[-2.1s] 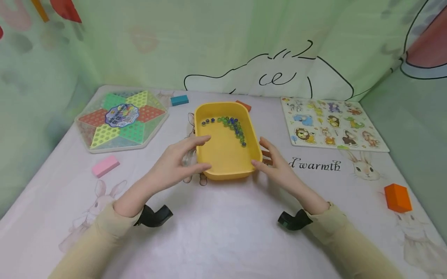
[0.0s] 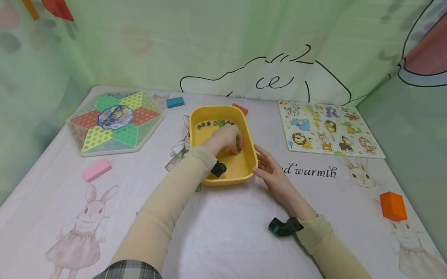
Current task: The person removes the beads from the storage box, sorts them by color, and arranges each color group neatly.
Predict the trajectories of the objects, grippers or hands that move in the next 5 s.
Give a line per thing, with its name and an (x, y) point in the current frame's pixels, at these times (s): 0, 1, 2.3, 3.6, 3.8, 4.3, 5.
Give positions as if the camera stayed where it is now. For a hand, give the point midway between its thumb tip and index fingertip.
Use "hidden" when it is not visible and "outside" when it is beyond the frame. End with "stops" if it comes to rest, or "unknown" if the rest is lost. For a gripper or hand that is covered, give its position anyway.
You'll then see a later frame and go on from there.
blue glass bead: (239, 150) (204, 149) (172, 199) stops
left hand: (249, 151) (216, 151) (183, 201) (236, 131) (246, 128) (249, 144) (246, 149)

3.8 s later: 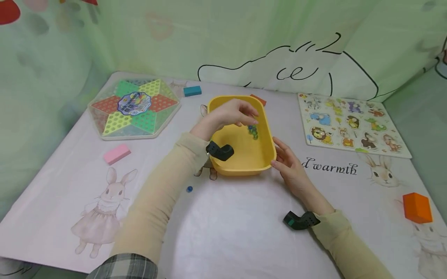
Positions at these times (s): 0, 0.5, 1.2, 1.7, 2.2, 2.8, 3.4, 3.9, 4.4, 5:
green glass bead: (256, 137) hidden hidden (256, 136) (233, 132) (194, 189) (184, 208) stops
left hand: (267, 120) (267, 137) (264, 142) (264, 137) (242, 134) (204, 190) (194, 210) (194, 211) (194, 206) (230, 135)

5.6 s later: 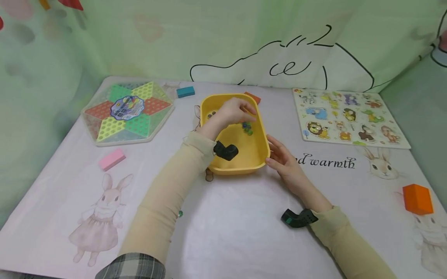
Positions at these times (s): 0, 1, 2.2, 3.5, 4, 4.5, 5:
green glass bead: hidden hidden (242, 129) (189, 212) stops
left hand: (266, 116) (260, 134) (251, 132) (199, 215) (198, 215) (197, 214) (206, 179)

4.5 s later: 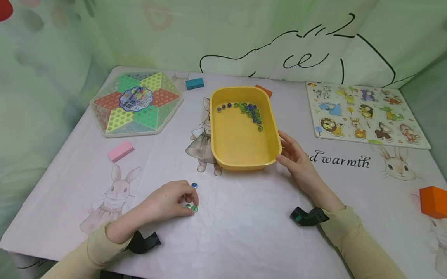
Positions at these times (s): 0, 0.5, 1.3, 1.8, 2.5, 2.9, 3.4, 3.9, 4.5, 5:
green glass bead: (261, 129) (261, 129) (261, 129) (261, 129) (261, 128) (262, 128) (221, 170) (203, 206) (199, 208) (199, 209)
left hand: (205, 210) (216, 176) (278, 114) (269, 128) (272, 127) (270, 129) (232, 172) (214, 207) (211, 211) (210, 211)

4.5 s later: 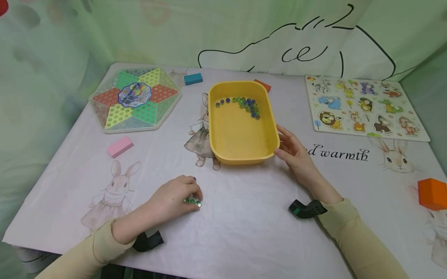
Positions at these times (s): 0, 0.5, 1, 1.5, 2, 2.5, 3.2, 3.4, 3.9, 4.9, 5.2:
blue glass bead: hidden hidden hidden hidden hidden hidden hidden hidden (250, 116) (199, 180) (198, 181)
left hand: (210, 205) (209, 205) (209, 204) (230, 153) (273, 100) (266, 113) (270, 124) (270, 124) (259, 119) (209, 180) (209, 182)

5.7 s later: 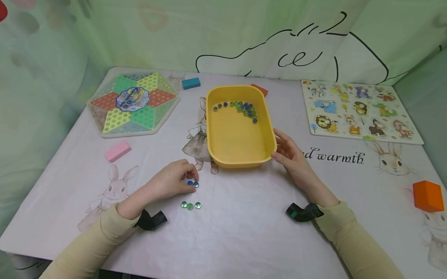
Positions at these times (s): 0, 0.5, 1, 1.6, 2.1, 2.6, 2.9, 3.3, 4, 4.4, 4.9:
blue glass bead: (254, 120) (254, 120) (254, 120) (254, 120) (253, 119) (253, 118) (252, 117) (220, 137) (203, 179) (201, 185) (201, 185)
left hand: (206, 185) (226, 136) (262, 112) (265, 116) (263, 121) (265, 120) (260, 119) (229, 138) (211, 180) stops

